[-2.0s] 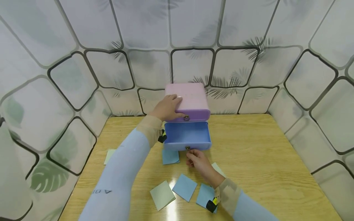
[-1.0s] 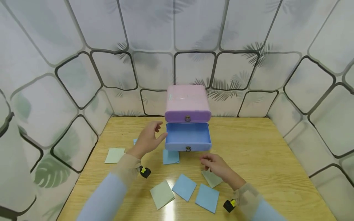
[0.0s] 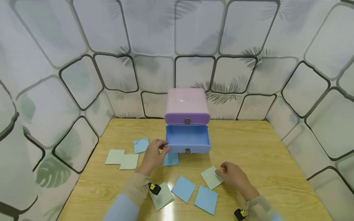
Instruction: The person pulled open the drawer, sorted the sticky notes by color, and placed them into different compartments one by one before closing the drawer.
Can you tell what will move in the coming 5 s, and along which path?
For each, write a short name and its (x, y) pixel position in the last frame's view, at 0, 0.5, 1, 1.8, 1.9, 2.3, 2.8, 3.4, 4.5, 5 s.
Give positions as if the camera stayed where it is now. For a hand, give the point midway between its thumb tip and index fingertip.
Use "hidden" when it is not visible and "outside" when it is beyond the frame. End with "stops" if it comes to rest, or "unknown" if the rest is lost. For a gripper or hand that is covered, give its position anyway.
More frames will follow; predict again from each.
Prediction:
pale green sticky note pad: (212, 177) (212, 177) (212, 177) (212, 177) (212, 177) (212, 176) (212, 177) (212, 171) (212, 142) (202, 134)
right hand: (218, 169) (216, 173) (214, 173) (214, 175) (214, 175) (215, 173) (217, 172) (216, 165) (219, 141) (209, 133)

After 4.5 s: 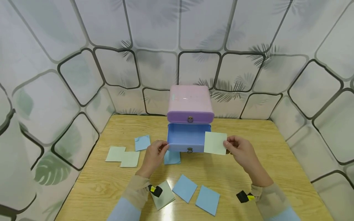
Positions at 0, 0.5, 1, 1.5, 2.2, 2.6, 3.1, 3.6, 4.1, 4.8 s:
pale green sticky note pad: (216, 143) (205, 134) (195, 132) (193, 134) (191, 137) (190, 138) stops
right hand: (224, 142) (213, 133) (202, 129) (199, 129) (196, 132) (195, 133) (194, 136) (196, 138) (195, 139) (198, 133)

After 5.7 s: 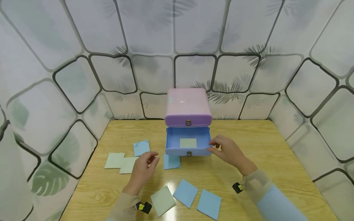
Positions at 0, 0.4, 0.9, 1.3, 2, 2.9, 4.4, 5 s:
pale green sticky note pad: (163, 201) (163, 201) (163, 201) (163, 201) (164, 201) (163, 195) (173, 148) (182, 136)
left hand: (159, 156) (156, 169) (159, 180) (162, 193) (164, 199) (162, 187) (169, 138) (178, 127)

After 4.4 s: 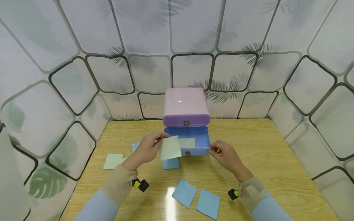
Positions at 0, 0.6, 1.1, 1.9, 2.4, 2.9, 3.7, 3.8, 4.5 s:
pale green sticky note pad: (170, 148) (180, 136) (185, 135) (187, 141) stops
left hand: (166, 138) (176, 127) (181, 128) (184, 134) (185, 136) stops

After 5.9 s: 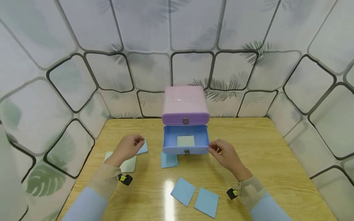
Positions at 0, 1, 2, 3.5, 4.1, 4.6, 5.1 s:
pale green sticky note pad: (128, 165) (128, 165) (130, 164) (131, 167) (133, 167) (133, 168) (136, 163)
left hand: (145, 142) (134, 163) (134, 166) (135, 167) (137, 165) (134, 160) (137, 154)

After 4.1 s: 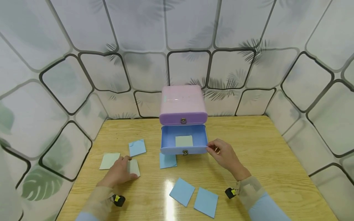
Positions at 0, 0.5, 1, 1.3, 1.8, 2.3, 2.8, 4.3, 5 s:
pale green sticky note pad: (131, 169) (131, 169) (134, 164) (138, 158) (146, 145) (158, 137) (169, 134) (183, 138) (184, 140)
left hand: (135, 167) (131, 161) (134, 155) (137, 150) (146, 137) (156, 130) (169, 127) (181, 132) (183, 135)

